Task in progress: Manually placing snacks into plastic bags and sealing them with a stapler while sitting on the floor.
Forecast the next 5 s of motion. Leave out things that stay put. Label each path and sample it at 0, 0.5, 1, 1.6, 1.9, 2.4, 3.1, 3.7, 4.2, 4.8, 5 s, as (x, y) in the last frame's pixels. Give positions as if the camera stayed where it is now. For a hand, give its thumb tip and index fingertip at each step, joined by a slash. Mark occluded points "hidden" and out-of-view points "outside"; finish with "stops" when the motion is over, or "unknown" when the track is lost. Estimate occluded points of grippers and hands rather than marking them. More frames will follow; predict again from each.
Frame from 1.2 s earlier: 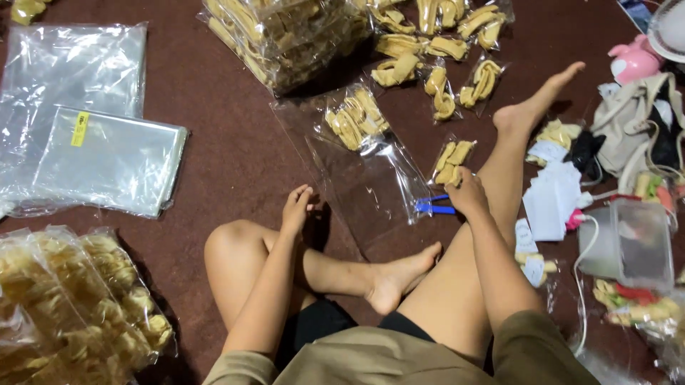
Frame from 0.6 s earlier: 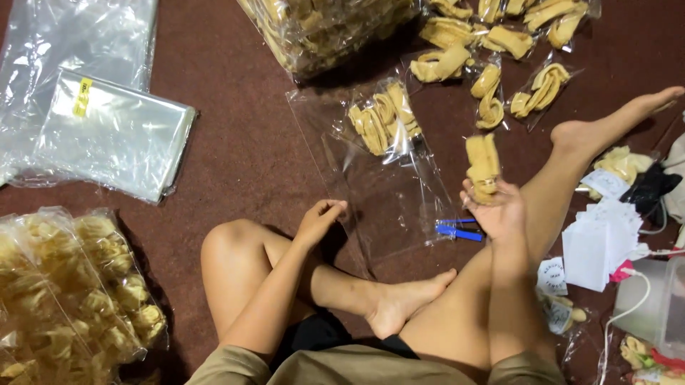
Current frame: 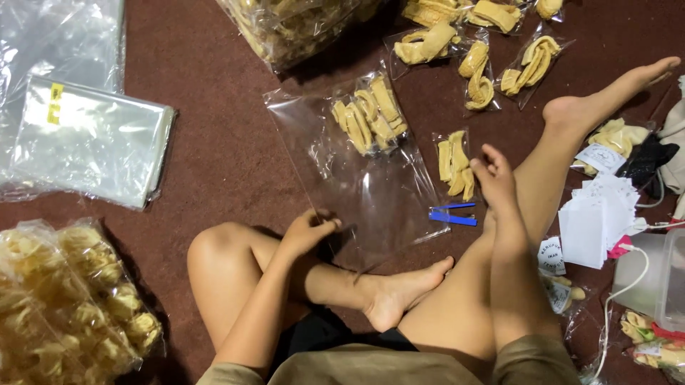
packet of flat and broken snack strips: (495, 15) (495, 15) (495, 15) (508, 86) (503, 90) (503, 90) (503, 90) (503, 90) (426, 177) (364, 233) (365, 233)
packet of S-shaped snack curls: (476, 75) (476, 75) (480, 92) (486, 115) (492, 132) stops
packet of ridged snack strips: (431, 11) (431, 11) outside (453, 106) stops
left hand: (335, 223)/(328, 217) (286, 184)/(304, 183) (293, 181)/(306, 178) (308, 194)/(310, 193) (308, 195)/(310, 196) (305, 193)/(307, 194) (302, 192)/(307, 193) (304, 195)/(309, 193) (311, 204)/(314, 195) (359, 252)/(360, 249) (363, 254)/(361, 252)
right hand: (472, 160)/(484, 145) (496, 22)/outside (405, 5)/outside (472, 120)/(478, 110) (512, 152)/(515, 142) (531, 127)/(542, 127) (541, 120)/(540, 118) (543, 109)/(537, 106) (486, 187)/(494, 181) (385, 227)/(390, 198) (375, 240)/(376, 218)

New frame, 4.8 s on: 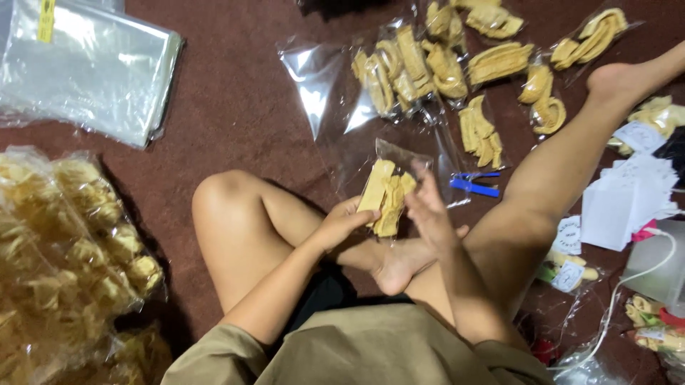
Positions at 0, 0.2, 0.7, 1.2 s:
right hand: (409, 192)/(415, 160) (394, 204)/(396, 180) (390, 204)/(394, 178) (390, 198)/(388, 188)

